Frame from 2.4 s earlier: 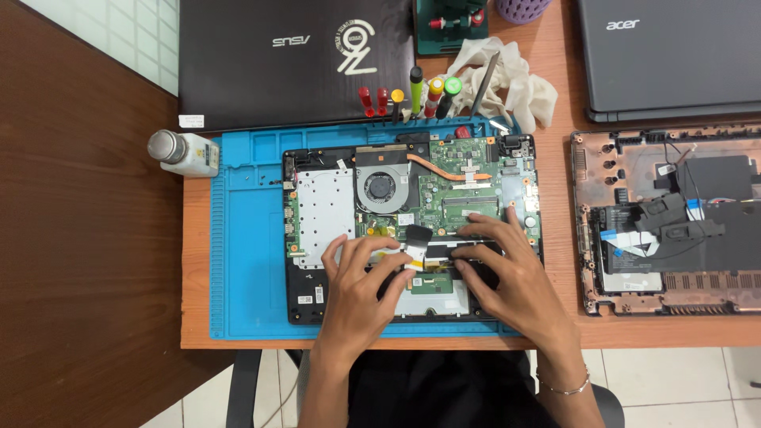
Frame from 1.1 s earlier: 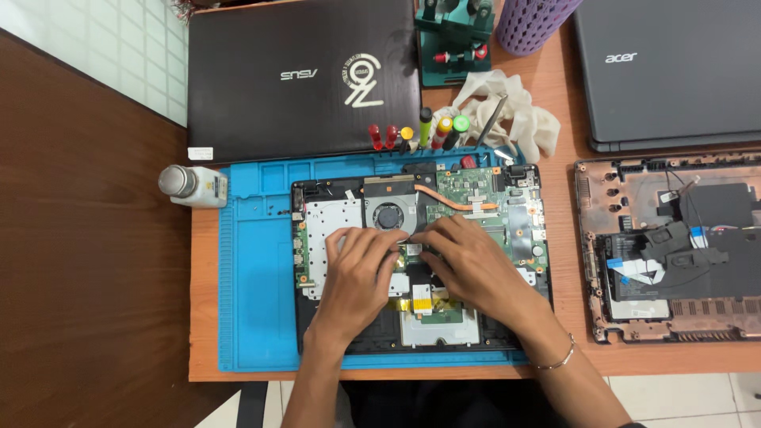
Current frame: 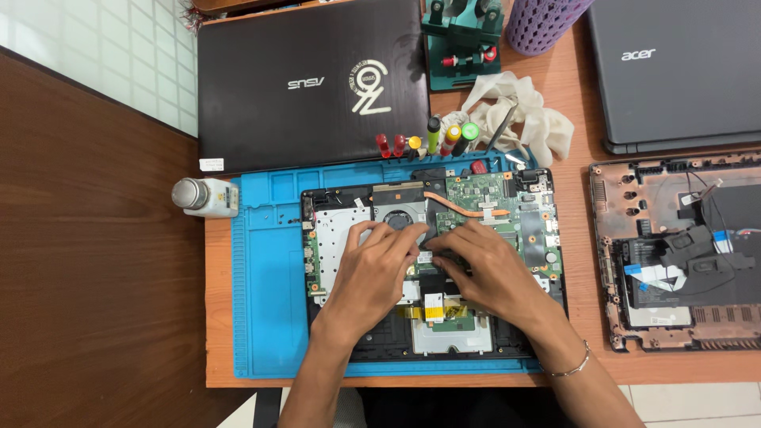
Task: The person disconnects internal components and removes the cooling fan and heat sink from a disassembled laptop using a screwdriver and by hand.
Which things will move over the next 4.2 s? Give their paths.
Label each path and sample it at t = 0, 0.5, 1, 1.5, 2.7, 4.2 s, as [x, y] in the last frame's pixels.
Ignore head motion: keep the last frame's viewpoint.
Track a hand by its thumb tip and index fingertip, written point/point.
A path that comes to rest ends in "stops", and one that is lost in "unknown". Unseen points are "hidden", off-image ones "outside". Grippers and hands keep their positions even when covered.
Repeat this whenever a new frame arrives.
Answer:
left hand: [415, 254]/[424, 226] [411, 256]/[424, 225] [400, 251]/[423, 227] [406, 263]/[418, 241] [402, 261]/[424, 229] [375, 254]/[364, 229]
right hand: [438, 265]/[435, 247] [435, 264]/[431, 246] [436, 262]/[432, 244] [437, 263]/[433, 245] [434, 265]/[433, 244] [450, 258]/[439, 212]

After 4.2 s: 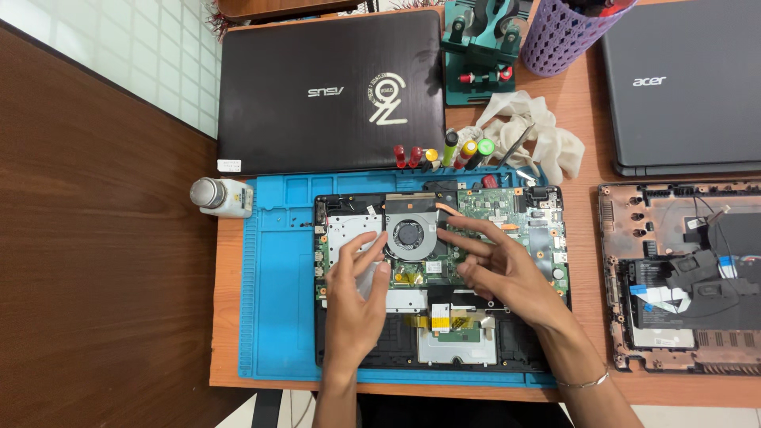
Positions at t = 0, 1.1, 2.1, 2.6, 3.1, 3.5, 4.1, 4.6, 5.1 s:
left hand: [385, 262]/[375, 237] [384, 261]/[361, 224] [392, 254]/[377, 222] [385, 253]/[376, 223] [391, 253]/[378, 225] [404, 271]/[407, 256] [412, 288]/[405, 284] [393, 281]/[396, 276] [379, 287]/[395, 276]
right hand: [459, 268]/[449, 223] [463, 264]/[454, 221] [463, 264]/[456, 220] [463, 264]/[457, 220] [456, 263]/[453, 221] [455, 262]/[453, 224] [454, 268]/[448, 249] [442, 279]/[435, 266] [423, 296]/[426, 279]

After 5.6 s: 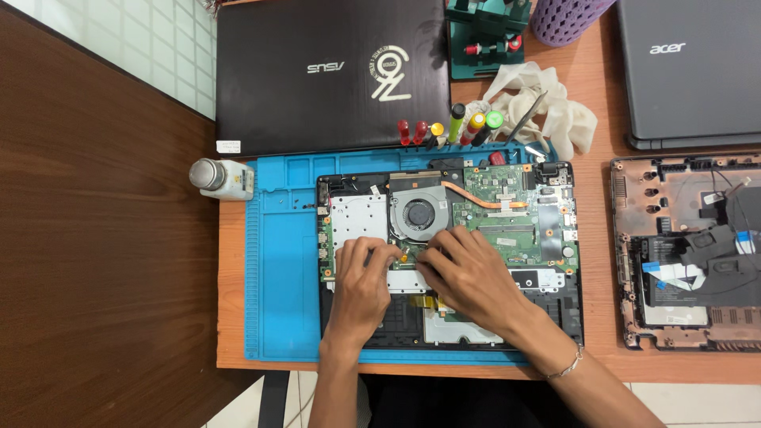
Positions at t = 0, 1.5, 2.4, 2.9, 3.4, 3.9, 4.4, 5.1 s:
silver laptop cooling fan: [420, 213] [420, 213] [420, 213] [420, 213] [420, 213] [420, 213] [417, 214] [447, 215]
left hand: [389, 259]/[398, 254] [389, 259]/[396, 254] [389, 258]/[396, 252] [389, 258]/[396, 254] [390, 258]/[396, 254] [390, 250]/[392, 237] [394, 242]/[391, 218] [421, 228]/[408, 197]
right hand: [419, 271]/[426, 260] [423, 265]/[429, 257] [426, 268]/[430, 258] [427, 270]/[431, 260] [429, 270]/[431, 262] [447, 243]/[447, 221] [461, 241]/[455, 203] [481, 243]/[482, 200]

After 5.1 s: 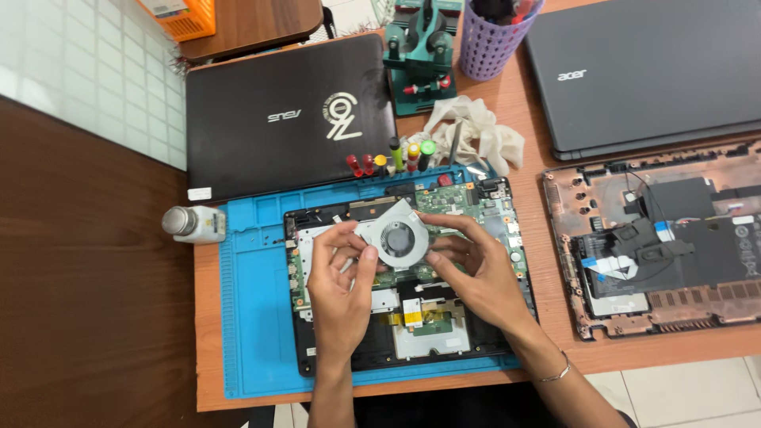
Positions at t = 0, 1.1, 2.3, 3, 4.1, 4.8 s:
silver laptop cooling fan: [396, 237] [646, 263] [692, 244] stops
left hand: [372, 251]/[359, 225] [622, 260]/[621, 249] [692, 255]/[679, 240] [518, 234]/[526, 223] [378, 286]/[381, 267] [370, 279]/[372, 261]
right hand: [430, 259]/[427, 220] [687, 301]/[691, 266] [745, 245]/[747, 235] [655, 246]/[662, 233] [495, 275]/[496, 243] [478, 254]/[478, 233]

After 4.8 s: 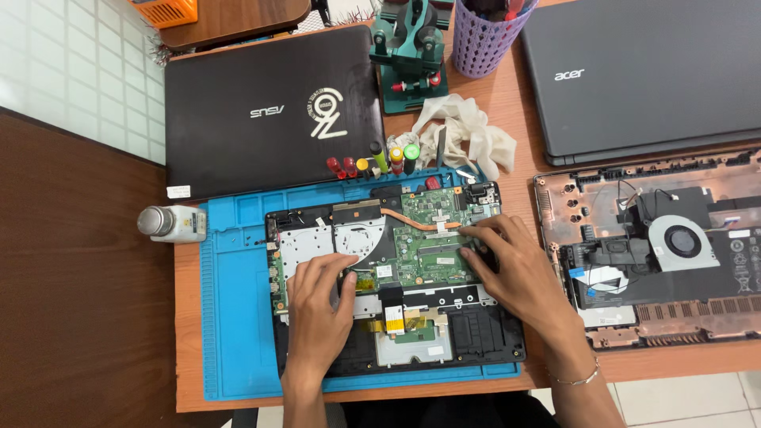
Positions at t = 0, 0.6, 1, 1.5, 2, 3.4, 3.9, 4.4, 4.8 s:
lime green screwdriver with black cap: [379, 157] [379, 157] [379, 157] [379, 157] [379, 157] [366, 154] [400, 216] [406, 222] [411, 226]
left hand: [353, 277]/[355, 259] [314, 265]/[304, 246] [290, 268]/[269, 247] [292, 257]/[266, 238] [378, 165]/[365, 124] [378, 156]/[363, 146] [400, 214]/[392, 204] [406, 219]/[397, 207] [417, 225]/[419, 204]
right hand: [464, 253]/[465, 232] [496, 228]/[504, 198] [494, 230]/[503, 198] [494, 231]/[505, 201] [466, 220]/[474, 180] [465, 222]/[478, 180] [447, 250]/[448, 223] [436, 257]/[452, 190] [436, 259]/[451, 188]

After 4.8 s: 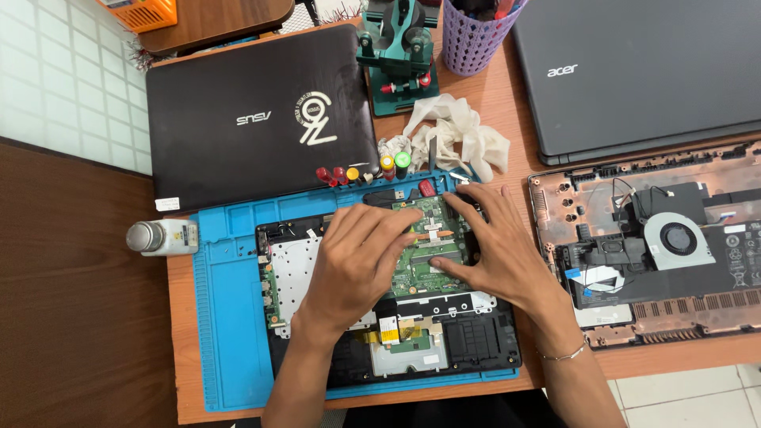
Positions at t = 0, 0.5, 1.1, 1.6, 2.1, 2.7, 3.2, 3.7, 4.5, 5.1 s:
left hand: [413, 236]/[416, 215] [445, 248]/[431, 238] [453, 256]/[433, 256] [431, 248]/[424, 235] [430, 252]/[431, 229] [427, 256]/[437, 226] [426, 253]/[437, 224] [424, 253]/[443, 235] [425, 252]/[439, 224] [435, 243]/[430, 225]
right hand: [435, 265]/[448, 192] [437, 265]/[449, 196] [445, 267]/[440, 209] [441, 261]/[440, 218] [439, 260]/[442, 219] [439, 262]/[444, 223] [438, 263]/[442, 222] [443, 264]/[440, 218] [438, 264]/[438, 223] [440, 265]/[438, 224]

